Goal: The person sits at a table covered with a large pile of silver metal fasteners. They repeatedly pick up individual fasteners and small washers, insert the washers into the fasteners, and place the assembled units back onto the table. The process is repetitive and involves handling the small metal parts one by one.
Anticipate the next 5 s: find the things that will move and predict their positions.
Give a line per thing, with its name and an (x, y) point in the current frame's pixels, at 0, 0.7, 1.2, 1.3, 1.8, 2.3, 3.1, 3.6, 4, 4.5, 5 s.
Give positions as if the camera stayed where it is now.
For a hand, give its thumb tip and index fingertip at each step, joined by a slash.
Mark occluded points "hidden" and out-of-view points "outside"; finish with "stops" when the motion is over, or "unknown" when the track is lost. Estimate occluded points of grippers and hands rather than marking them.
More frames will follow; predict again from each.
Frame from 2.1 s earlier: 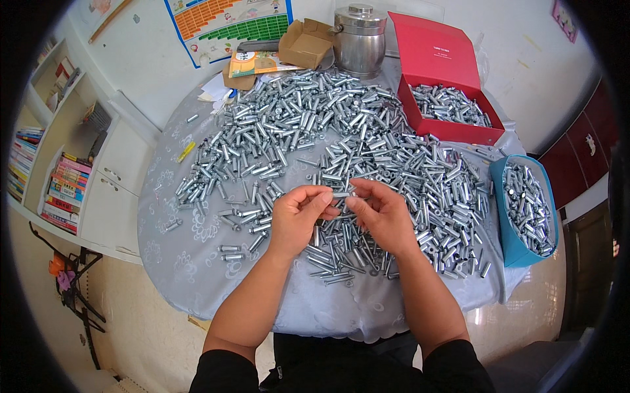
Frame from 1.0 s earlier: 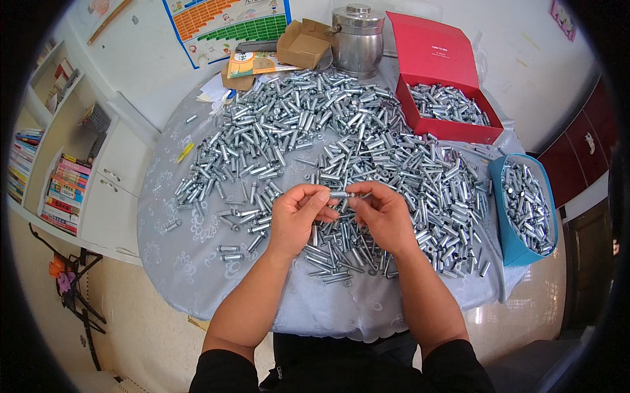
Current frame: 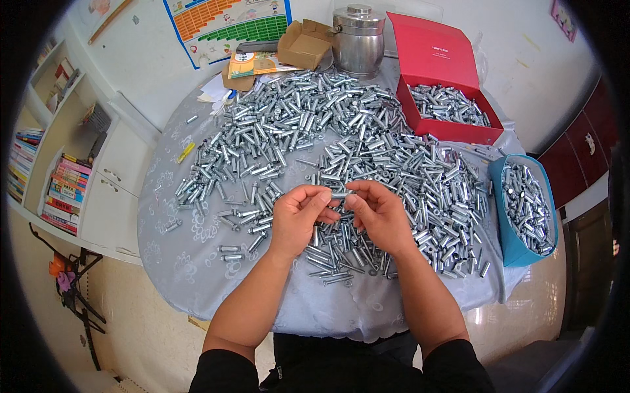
left hand: (324, 193)/(330, 192) (324, 193)/(330, 193) (322, 192)/(328, 192) (322, 192)/(329, 192) (327, 197)/(331, 189) (326, 199)/(331, 192) (316, 192)/(319, 185) (323, 199)/(324, 191) (313, 200)/(317, 192) (290, 198)/(277, 182) (293, 196)/(285, 180)
right hand: (351, 198)/(347, 194) (350, 198)/(347, 195) (353, 194)/(347, 193) (354, 196)/(349, 193) (351, 203)/(350, 186) (352, 205)/(351, 195) (360, 196)/(358, 180) (359, 197)/(358, 189) (375, 190)/(375, 180) (369, 192)/(370, 182) (367, 192)/(368, 182)

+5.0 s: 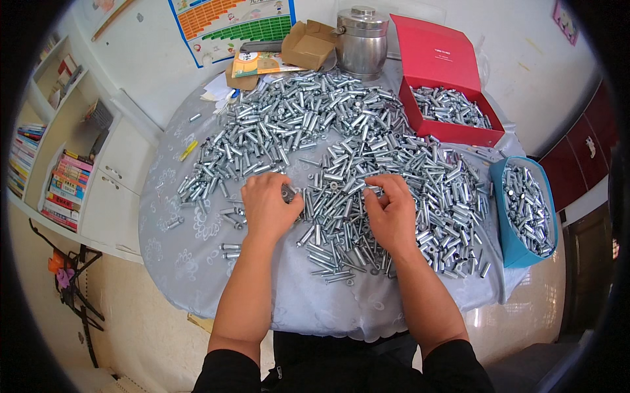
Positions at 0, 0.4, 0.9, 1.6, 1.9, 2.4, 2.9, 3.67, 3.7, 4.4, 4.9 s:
silver expansion bolt: (293, 191) (323, 186) (332, 192) (339, 196) stops
left hand: (295, 195)/(287, 180) (309, 189)/(323, 177) (320, 194)/(328, 183) (329, 199)/(335, 188) stops
right hand: (370, 192)/(370, 182) (364, 194)/(365, 183) (364, 194)/(364, 184) (357, 196)/(355, 193) (355, 200)/(354, 192) (354, 200)/(353, 192) (353, 201)/(353, 187) (354, 199)/(351, 192) (354, 199)/(352, 192) (354, 200)/(351, 192) (356, 194)/(353, 192)

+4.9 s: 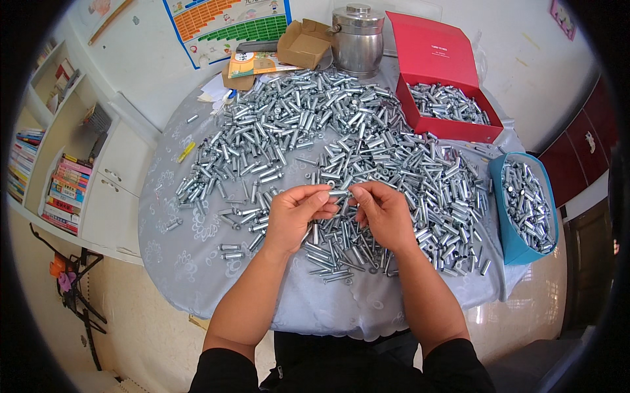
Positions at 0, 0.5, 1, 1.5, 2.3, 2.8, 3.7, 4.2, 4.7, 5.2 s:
silver expansion bolt: hidden hidden hidden hidden hidden (284, 190) (334, 198) (340, 195) stops
left hand: (323, 193)/(328, 188) (323, 193)/(330, 189) (319, 193)/(325, 187) (312, 190)/(314, 184) (281, 195)/(266, 191) (283, 197)/(276, 192) (333, 204)/(334, 192) (326, 196)/(331, 191) stops
right hand: (354, 193)/(351, 190) (351, 203)/(350, 185) (361, 193)/(364, 176) (368, 191)/(368, 182) (370, 188)/(369, 180) (361, 194)/(360, 186) (350, 195)/(349, 200) (355, 192)/(352, 197) (354, 195)/(350, 188) (353, 198)/(350, 191)

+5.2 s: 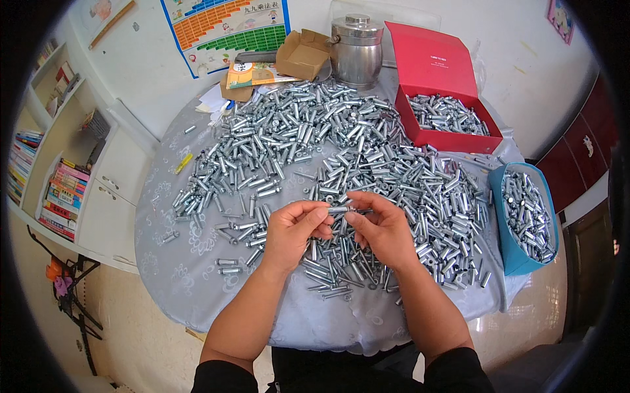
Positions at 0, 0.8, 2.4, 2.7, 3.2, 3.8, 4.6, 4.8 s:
right hand: (352, 213)/(349, 206) (352, 211)/(348, 205) (355, 205)/(351, 203) (354, 214)/(352, 204) (347, 221)/(348, 206) (352, 218)/(350, 205) (367, 207)/(364, 197) (366, 206)/(365, 197)

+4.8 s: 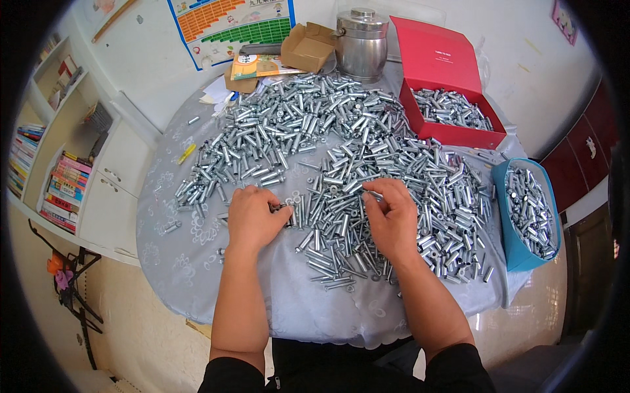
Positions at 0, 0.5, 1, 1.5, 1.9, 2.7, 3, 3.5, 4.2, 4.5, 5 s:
silver expansion bolt: hidden (290, 207) (331, 205) (340, 201) (343, 199) (341, 198) (341, 199) (341, 198) (338, 197) (339, 201) (342, 204)
left hand: (284, 211)/(274, 207) (287, 217)/(280, 209) (328, 212)/(330, 202) (331, 209)/(333, 197) (327, 203)/(332, 195) (325, 201)/(331, 194) (325, 201)/(331, 195) (325, 199)/(330, 195) (321, 195)/(327, 199) (323, 198)/(329, 201) (326, 201)/(332, 198)
right hand: (370, 197)/(369, 188) (369, 197)/(368, 188) (355, 203)/(356, 198) (357, 201)/(356, 200) (360, 200)/(358, 197) (357, 200)/(354, 194) (358, 199)/(354, 197) (358, 198)/(353, 196) (359, 200)/(362, 182) (353, 210)/(354, 196) (352, 211)/(350, 197)

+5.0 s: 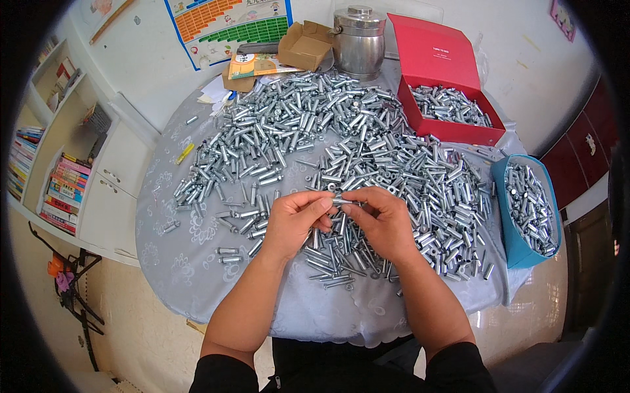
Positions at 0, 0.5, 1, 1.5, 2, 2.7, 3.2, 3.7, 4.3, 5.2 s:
silver expansion bolt: hidden hidden hidden (311, 201) (335, 201) (340, 198) stops
left hand: (325, 199)/(331, 196) (319, 200)/(322, 184) (295, 214)/(286, 211) (308, 207)/(307, 197) (328, 206)/(332, 195) (327, 201)/(335, 193) (326, 201)/(333, 195) (324, 197)/(332, 192) stops
right hand: (350, 209)/(349, 194) (378, 189)/(377, 177) (368, 195)/(366, 185) (362, 195)/(361, 189) (352, 201)/(351, 202) (357, 197)/(353, 197) stops

